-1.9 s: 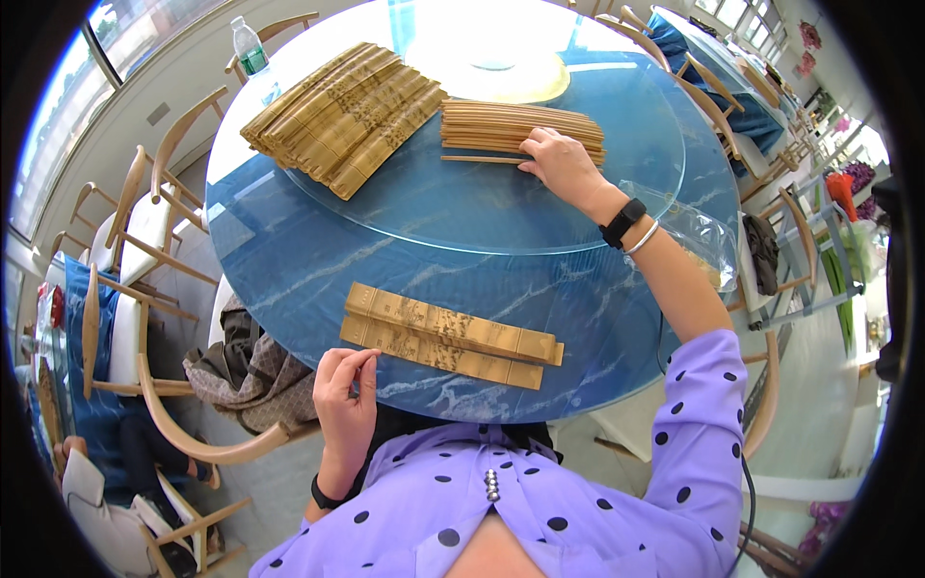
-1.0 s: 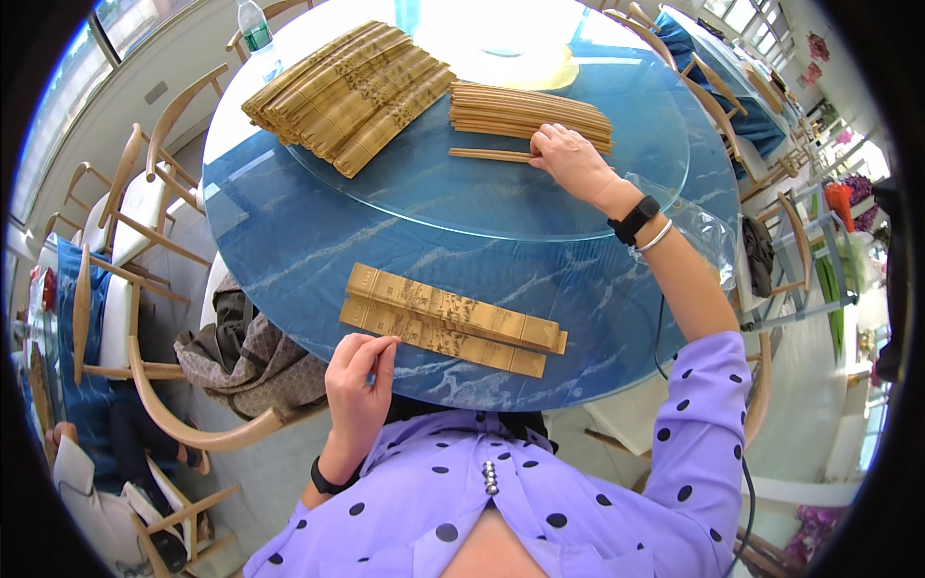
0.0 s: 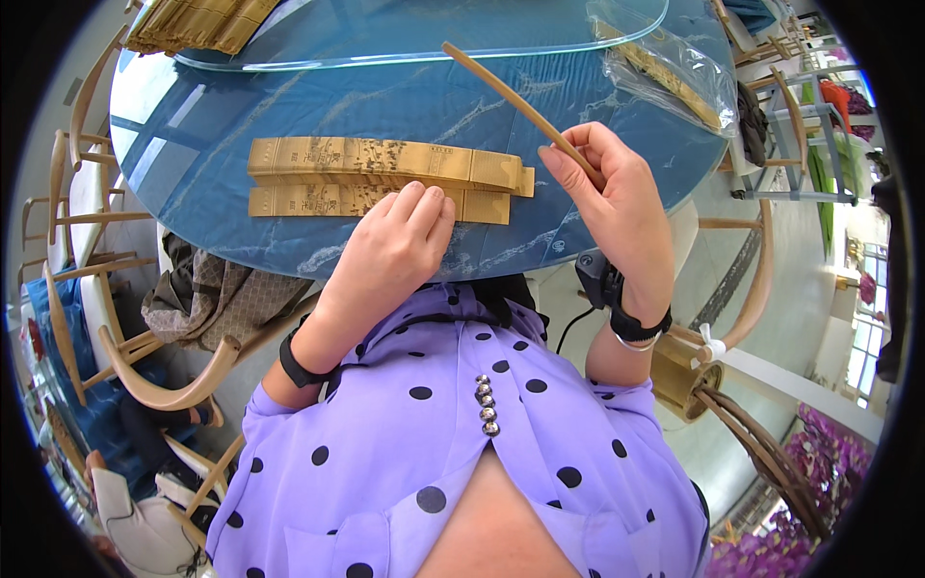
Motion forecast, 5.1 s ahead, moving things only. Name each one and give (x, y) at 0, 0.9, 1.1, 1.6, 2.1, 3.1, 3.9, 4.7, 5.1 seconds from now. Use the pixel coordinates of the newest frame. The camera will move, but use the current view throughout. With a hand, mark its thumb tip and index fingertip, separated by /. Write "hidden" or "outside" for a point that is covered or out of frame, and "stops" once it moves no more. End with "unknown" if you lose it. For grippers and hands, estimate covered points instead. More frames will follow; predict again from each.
pair of wooden chopsticks: (529, 113) (495, 184) (477, 182) (509, 172) (518, 164) (488, 174) (585, 238) (574, 241) (523, 256)
gold paper chopstick sleeve: (376, 201) (373, 230) (370, 228) (362, 191) (370, 215) (367, 217) (346, 213) (345, 203) (334, 197)
left hand: (437, 235)/(441, 202) (462, 241)/(463, 214) (471, 241)/(472, 211) (465, 228)/(456, 218) (486, 273)/(476, 227) (484, 260)/(461, 236) (465, 249)/(442, 204) (473, 261)/(442, 205) (386, 222)/(430, 219)
right hand: (543, 151)/(559, 159) (498, 246)/(508, 215) (495, 242)/(508, 225) (496, 241)/(492, 236) (497, 248)/(490, 234) (479, 246)/(477, 239) (582, 247)/(605, 216) (563, 258)/(588, 223) (529, 276)/(547, 234)

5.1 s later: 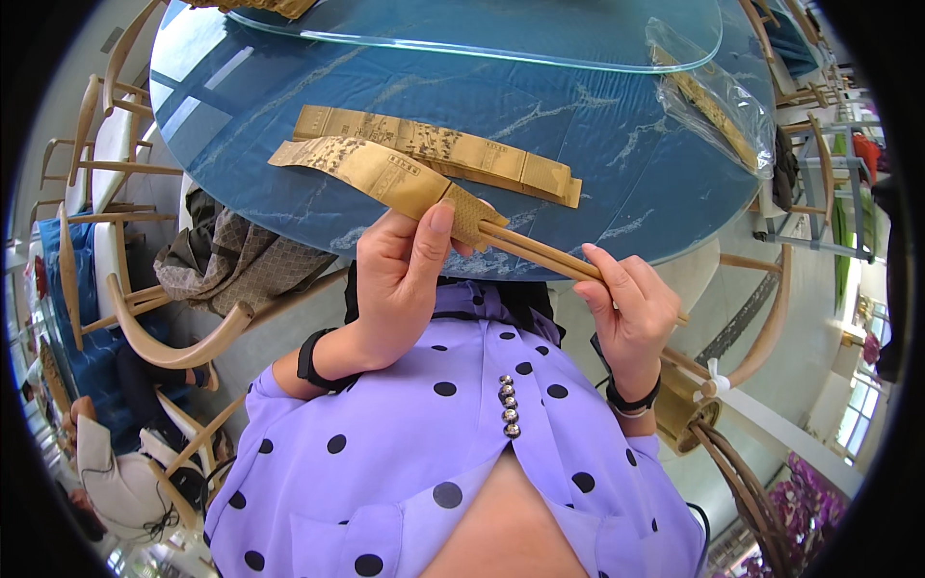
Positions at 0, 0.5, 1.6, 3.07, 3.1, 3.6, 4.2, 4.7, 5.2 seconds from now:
pair of wooden chopsticks: (564, 264) (499, 199) (488, 201) (476, 201) (476, 201) (475, 199) (470, 179) (468, 180) (476, 193)
gold paper chopstick sleeve: (386, 173) (306, 71) (309, 85) (299, 105) (299, 105) (294, 91) (308, 91) (309, 95) (298, 108)
left hand: (441, 207)/(481, 212) (359, 100)/(411, 107) (351, 118)/(396, 152) (347, 131)/(411, 148) (349, 133)/(411, 150) (347, 127)/(411, 129) (356, 111)/(408, 138) (369, 127)/(414, 159) (335, 120)/(389, 136)
right hand: (566, 285)/(590, 246) (504, 236)/(520, 182) (565, 292)/(567, 258) (560, 290)/(562, 256) (560, 290)/(562, 256) (553, 284)/(555, 249) (553, 269)/(561, 235) (559, 270)/(567, 237) (553, 277)/(561, 245)

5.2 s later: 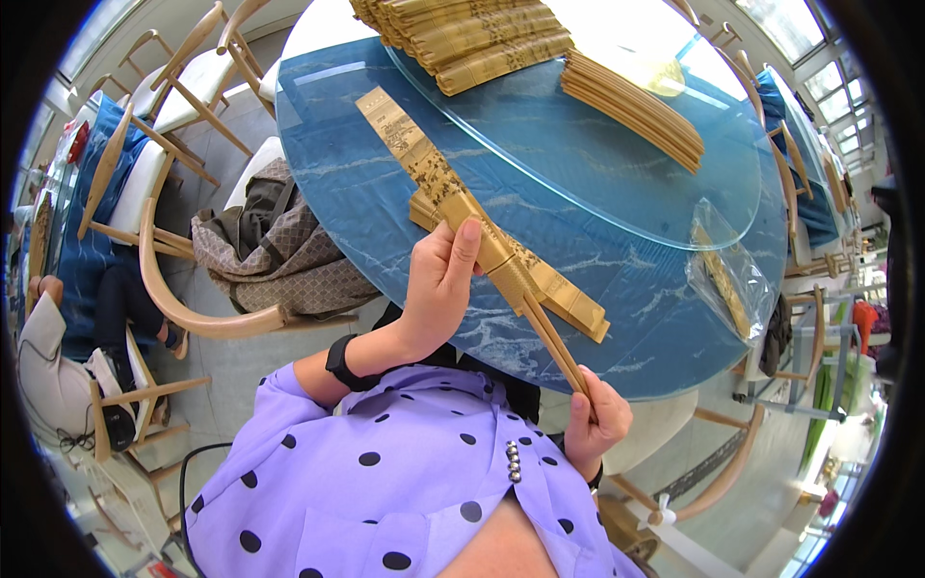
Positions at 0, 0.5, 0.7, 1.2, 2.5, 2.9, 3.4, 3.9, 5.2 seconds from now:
pair of wooden chopsticks: (533, 308) (534, 314) (541, 327) (546, 338) (564, 372) (541, 349) (548, 357) (556, 365) (514, 370)
gold paper chopstick sleeve: (445, 189) (450, 200) (456, 202) (456, 206) (482, 239) (453, 211) (464, 222) (470, 226) (458, 236)
left hand: (475, 218)/(500, 245) (485, 233)/(502, 263) (491, 240)/(518, 267) (472, 218)/(513, 253) (483, 230)/(515, 263) (446, 189)/(477, 220) (458, 210)/(493, 233) (471, 222)/(473, 263) (445, 169)/(465, 208)
right hand: (570, 388)/(582, 366) (566, 387)/(578, 367) (565, 384)/(577, 364) (561, 384)/(575, 365) (552, 377)/(568, 360) (543, 382)/(553, 373) (547, 379)/(556, 382) (547, 379)/(559, 382) (506, 388)/(530, 376)

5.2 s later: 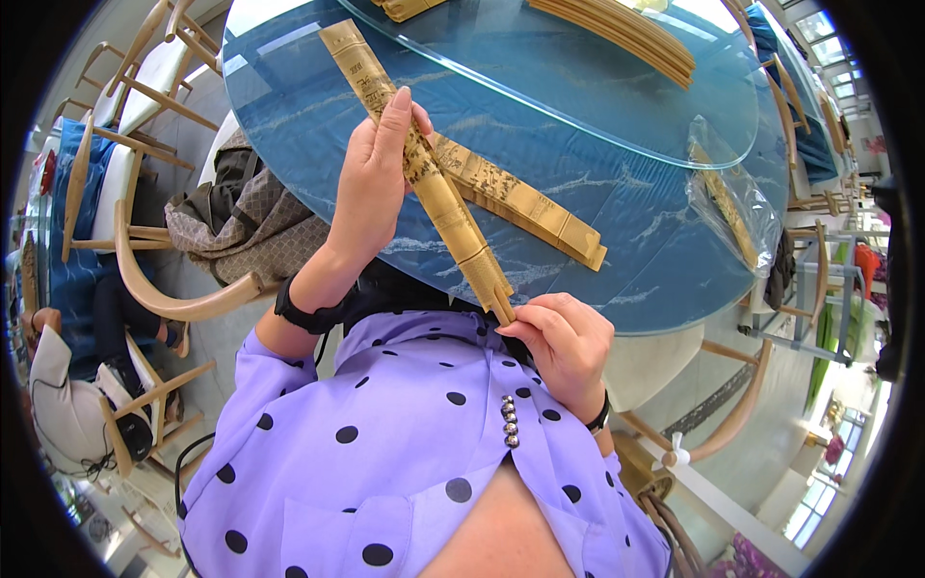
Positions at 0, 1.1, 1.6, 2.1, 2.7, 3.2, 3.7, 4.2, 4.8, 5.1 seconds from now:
gold paper chopstick sleeve: (419, 163) (444, 183) (471, 140) (491, 78) outside outside outside hidden hidden hidden
pair of wooden chopsticks: hidden hidden hidden hidden hidden (606, 40) (594, 54) (601, 76) (579, 271) (568, 312)
left hand: (394, 92)/(425, 132) (446, 131)/(455, 178) (486, 178)/(487, 219) (494, 134)/(494, 130) outside outside (437, 244)/(439, 221) (463, 250)/(466, 231) (491, 229)/(506, 172) (528, 286)/(544, 270)
right hand: (496, 331)/(521, 315) (479, 329)/(487, 314) (471, 322)/(447, 281) (490, 304)/(474, 248) (638, 119)/(640, 105) (619, 52)/(623, 41) (603, 59)/(611, 50) (613, 90)/(625, 83) (560, 280)/(579, 270) (544, 322)/(577, 318)

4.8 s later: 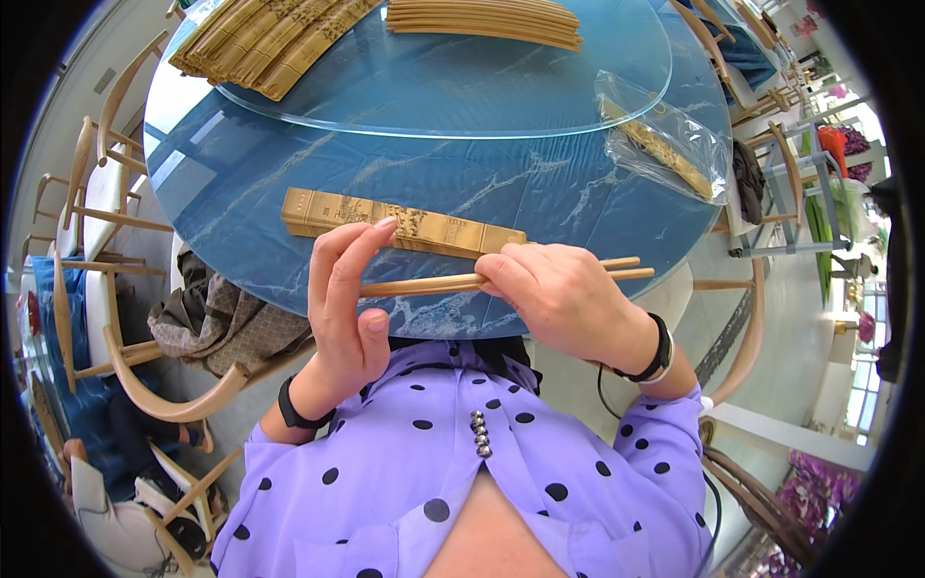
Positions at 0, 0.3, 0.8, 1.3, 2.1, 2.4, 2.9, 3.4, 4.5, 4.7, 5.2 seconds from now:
pair of wooden chopsticks: (499, 279) (504, 319) (577, 260) (528, 226) (508, 241) (494, 253) (491, 247) (478, 247) (582, 284) (576, 286) (536, 285)
gold paper chopstick sleeve: (408, 224) (408, 224) (410, 228) (409, 237) (380, 278) (381, 284) (382, 286) (381, 278) (359, 274) (358, 270) (368, 211)
left hand: (385, 278)/(382, 223) (454, 310)/(462, 291) (446, 263)/(460, 214) (440, 269)/(453, 226) (488, 331)/(473, 275) (488, 357)/(471, 297) (486, 352)/(469, 302) (481, 327)/(473, 288) (454, 297)/(442, 256) (458, 294)/(442, 259) (424, 320)/(356, 274)
right hand: (483, 293)/(498, 278) (488, 335)/(520, 320) (562, 263)/(577, 271) (516, 269)/(506, 263) (496, 305)/(486, 305) (494, 323)/(484, 326) (486, 325)/(488, 327) (484, 311)/(488, 312) (560, 298)/(584, 261) (558, 298)/(575, 263) (521, 297)/(532, 266)

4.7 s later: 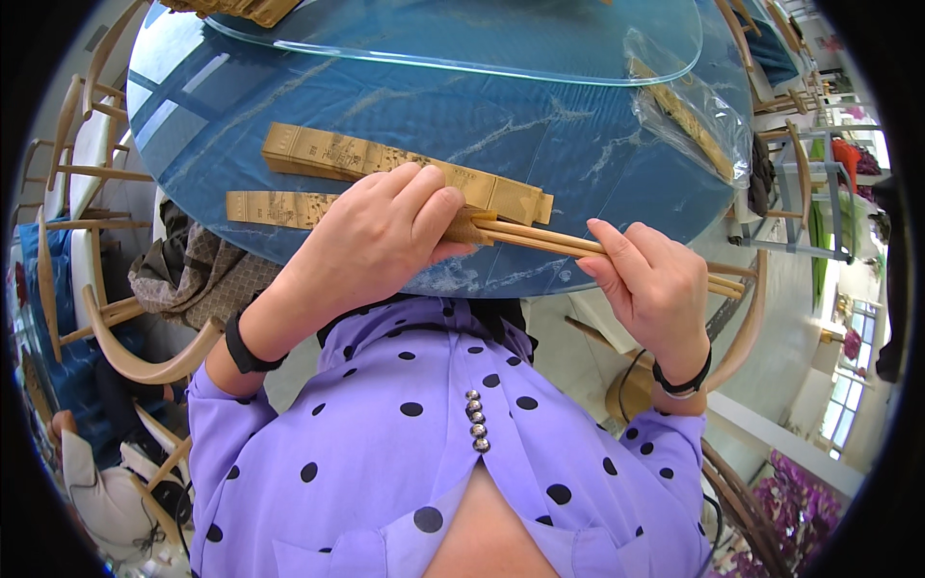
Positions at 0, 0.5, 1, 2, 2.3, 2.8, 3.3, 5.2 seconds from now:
pair of wooden chopsticks: (600, 251) (555, 245) (477, 239) (467, 240) (413, 213) (427, 205) (446, 219) (458, 240)
gold paper chopstick sleeve: (347, 212) (365, 143) (281, 125) (294, 140) (183, 165) (192, 154) (228, 136) (253, 156)
left hand: (463, 248)/(449, 205) (424, 277)/(342, 215) (362, 174)/(418, 180) (360, 183)/(409, 183) (216, 174)/(269, 158) (230, 164)/(283, 152) (275, 155)/(327, 151) (284, 169)/(353, 174)
right hand: (578, 263)/(601, 226) (536, 257)/(552, 223) (473, 257)/(479, 206) (464, 261)/(463, 213) (505, 286)/(508, 244) (547, 305)/(548, 284) (560, 311)/(541, 321) (540, 303)/(520, 310)

